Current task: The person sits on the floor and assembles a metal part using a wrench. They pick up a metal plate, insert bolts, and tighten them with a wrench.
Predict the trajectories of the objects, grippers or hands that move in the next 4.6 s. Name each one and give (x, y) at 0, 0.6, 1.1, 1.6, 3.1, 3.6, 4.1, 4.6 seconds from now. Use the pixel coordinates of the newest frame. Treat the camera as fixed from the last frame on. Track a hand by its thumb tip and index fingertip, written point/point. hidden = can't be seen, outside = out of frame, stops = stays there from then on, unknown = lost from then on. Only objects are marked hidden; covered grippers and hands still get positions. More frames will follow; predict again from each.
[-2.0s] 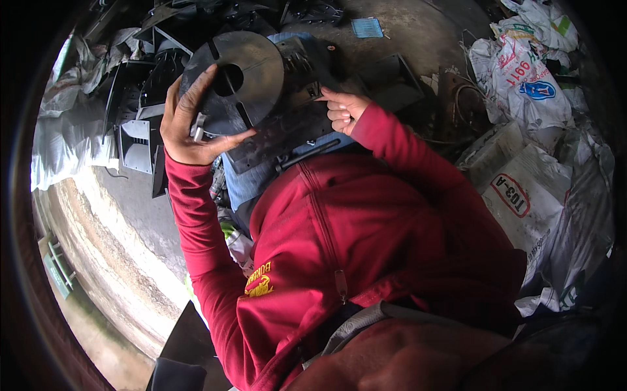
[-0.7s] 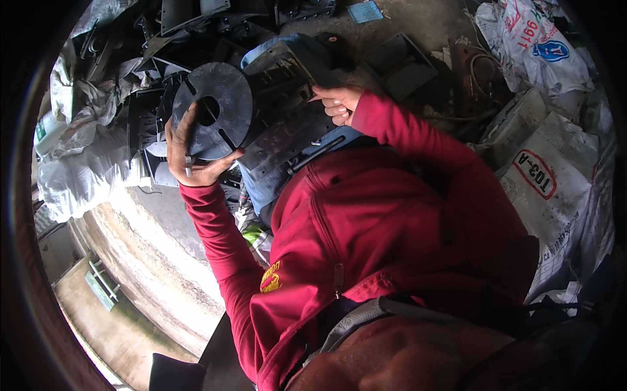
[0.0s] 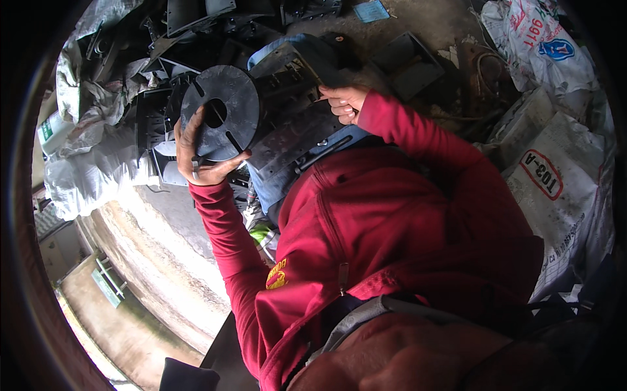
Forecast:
dark metal assembly with slotted round flange: (251, 108) (248, 107) (255, 104) (262, 100) stops
silver bolt: (195, 168) (194, 168) (205, 166) (213, 164) (220, 170) (224, 170) hidden hidden
left hand: (254, 155)/(201, 111) (251, 154)/(199, 112) (257, 157)/(193, 111) (258, 155)/(197, 114) (260, 158)/(196, 118) (248, 171)/(179, 126) (311, 163)/(305, 152) (335, 127)/(343, 120)
right hand: (321, 85)/(321, 100) (320, 87)/(321, 98) (326, 87)/(320, 97) (333, 91)/(324, 96) (323, 90)/(325, 97) stops

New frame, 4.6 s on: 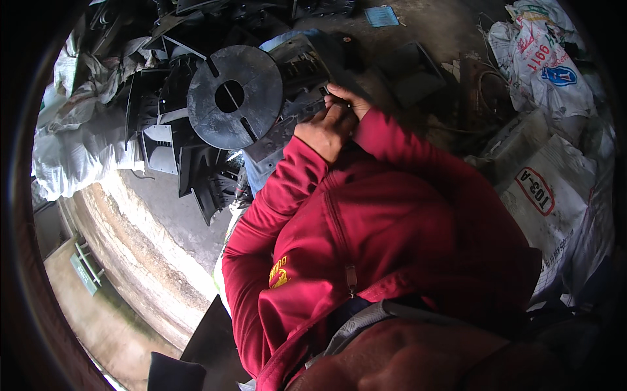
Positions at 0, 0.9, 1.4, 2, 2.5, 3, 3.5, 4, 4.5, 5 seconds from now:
dark metal assembly with slotted round flange: (272, 92) (270, 94) (266, 96) (261, 93) (259, 88) (258, 88) (258, 87) (259, 87) (253, 90) (250, 88)
left hand: (342, 126)/(351, 120) (320, 120)/(315, 111) (316, 103)/(313, 94) (317, 105)/(321, 93) (317, 96)/(311, 85) (317, 100)/(320, 89) (315, 98)/(311, 89) (313, 96)/(313, 90) (313, 97)/(317, 88) (312, 175)/(311, 171)
right hand: (330, 86)/(330, 98) (331, 88)/(336, 94) (329, 91)/(336, 96) (326, 91)/(338, 103) (323, 89)/(331, 98) (320, 88)/(326, 98) stops

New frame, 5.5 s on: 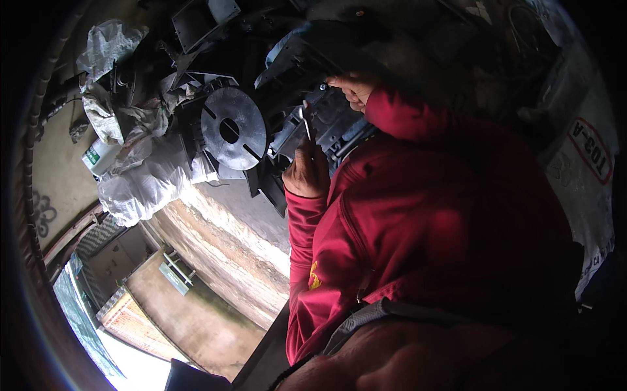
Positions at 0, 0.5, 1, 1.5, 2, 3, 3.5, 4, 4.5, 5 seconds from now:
silver wrench: (308, 123) (318, 111) (302, 117) (306, 98) (330, 97) (318, 101) (315, 95) (322, 95) (321, 92) (302, 113)
left hand: (316, 149)/(308, 136) (307, 138)/(303, 124) (304, 139)/(294, 120) (302, 134)/(290, 111) (320, 109)/(308, 87) (312, 130)/(304, 107) (313, 126)/(306, 102) (312, 119)/(310, 94) (310, 126)/(305, 100) (312, 129)/(304, 105)

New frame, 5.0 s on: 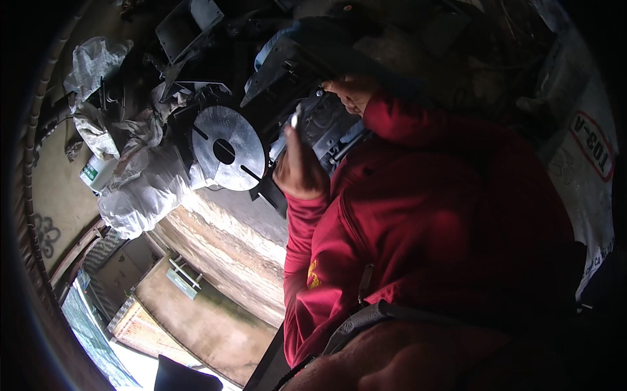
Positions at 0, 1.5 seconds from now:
silver wrench: (296, 119) (329, 96)
left hand: (307, 134)/(297, 112) (318, 112)/(306, 89)

